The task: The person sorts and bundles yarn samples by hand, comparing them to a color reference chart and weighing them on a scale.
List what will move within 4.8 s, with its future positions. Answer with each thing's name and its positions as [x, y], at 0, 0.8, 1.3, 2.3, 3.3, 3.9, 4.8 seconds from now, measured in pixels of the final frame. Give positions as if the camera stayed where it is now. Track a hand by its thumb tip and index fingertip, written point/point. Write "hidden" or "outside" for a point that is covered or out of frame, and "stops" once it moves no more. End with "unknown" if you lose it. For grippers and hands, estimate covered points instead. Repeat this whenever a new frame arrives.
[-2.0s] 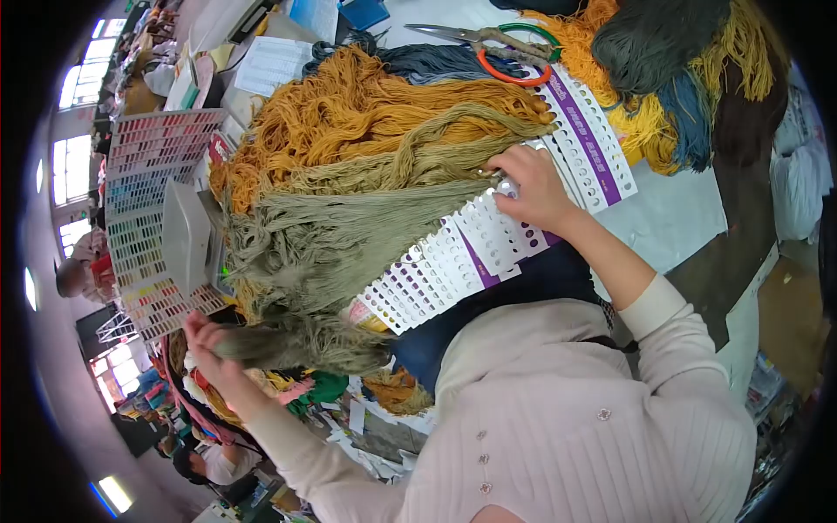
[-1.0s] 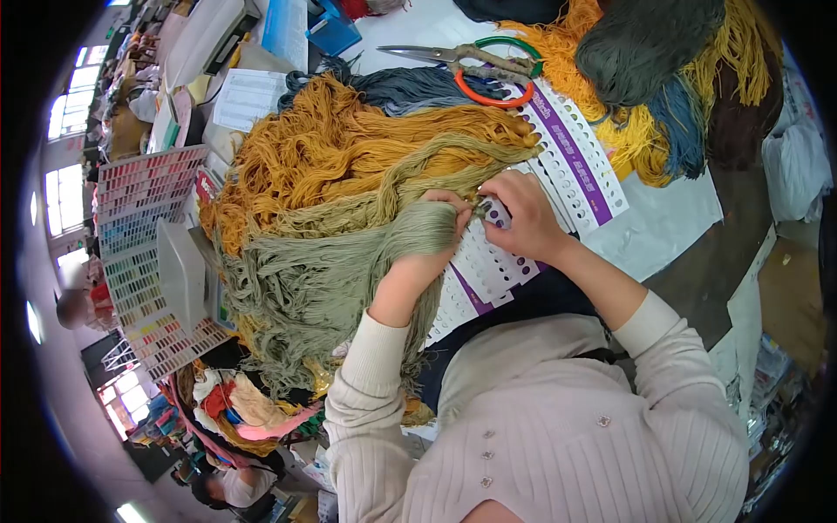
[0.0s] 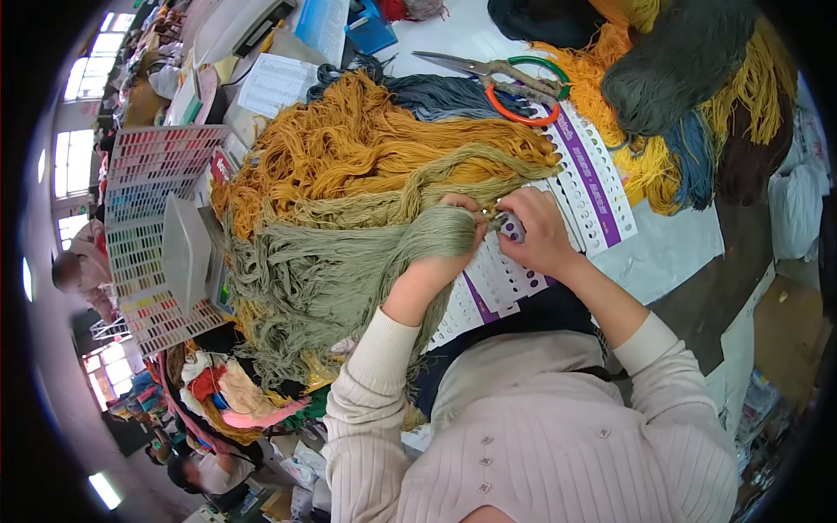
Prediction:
sage green yarn bundle: [437, 233] [402, 248] [423, 258] [422, 234] [344, 239] [287, 454] [374, 422]
left hand: [482, 229]/[482, 222] [450, 235]/[451, 232] [465, 268]/[462, 262] [453, 239]/[446, 230] [374, 243]/[362, 235] [245, 440]/[247, 443] [338, 403]/[354, 396]
right hand: [507, 233]/[506, 208] [511, 240]/[513, 235] [511, 243]/[517, 239] [517, 240]/[526, 238] [509, 237]/[505, 214] [498, 242]/[492, 225] [399, 389]/[394, 386]

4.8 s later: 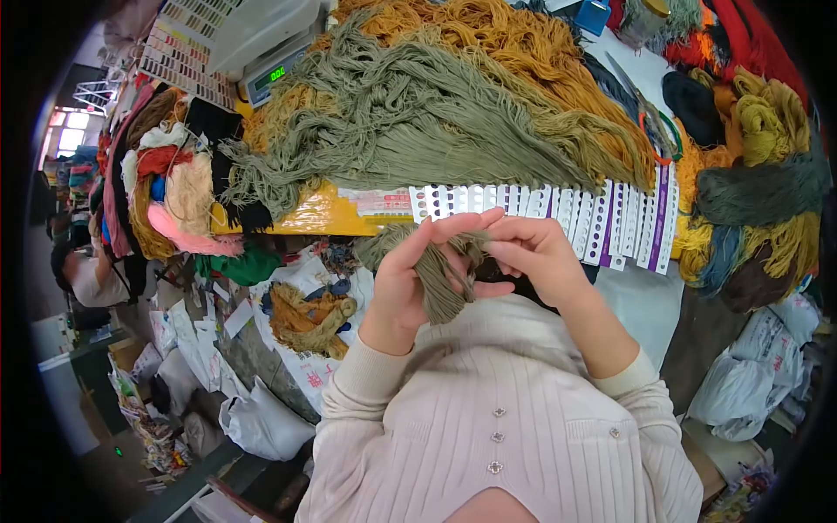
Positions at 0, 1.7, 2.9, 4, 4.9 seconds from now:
sage green yarn bundle: [438, 272] [314, 255] [583, 171] [592, 181] [518, 137]
white and purple perforated yarn card: [599, 225] [599, 225] [613, 231] [626, 231] [630, 233]
thin bunch of sage green yarn strands: hidden [744, 198] [698, 214] [690, 209] [586, 156]
left hand: [426, 218]/[479, 214] [233, 228]/[240, 219] [622, 197]/[620, 201] [626, 205]/[626, 206] [522, 79]/[523, 76]

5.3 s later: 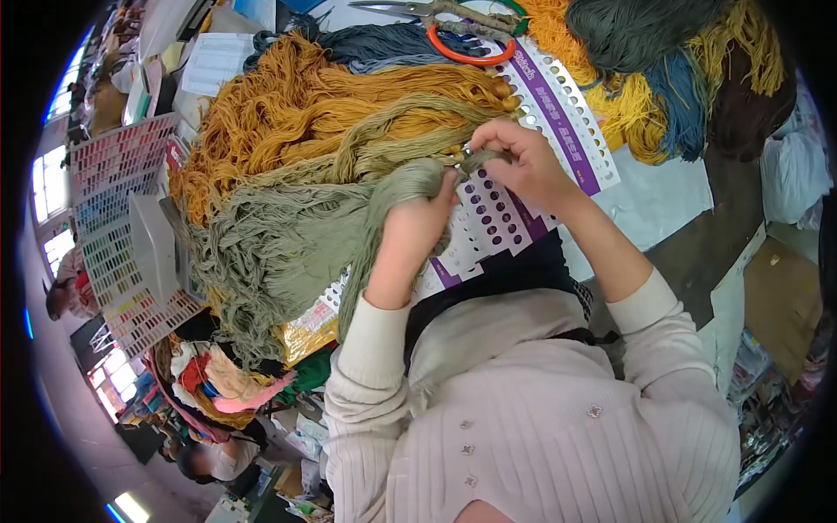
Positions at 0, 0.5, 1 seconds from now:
sage green yarn bundle: [403, 187] [257, 307] [337, 372]
white and purple perforated yarn card: [500, 209] [493, 218] [466, 235]
thin bunch of sage green yarn strands: [353, 195] [314, 202] [250, 262]
left hand: [453, 177]/[453, 190] [173, 282]/[181, 267] [288, 314]/[301, 330]
right hand: [483, 172]/[475, 154] [470, 185]/[459, 160] [399, 294]/[390, 291]

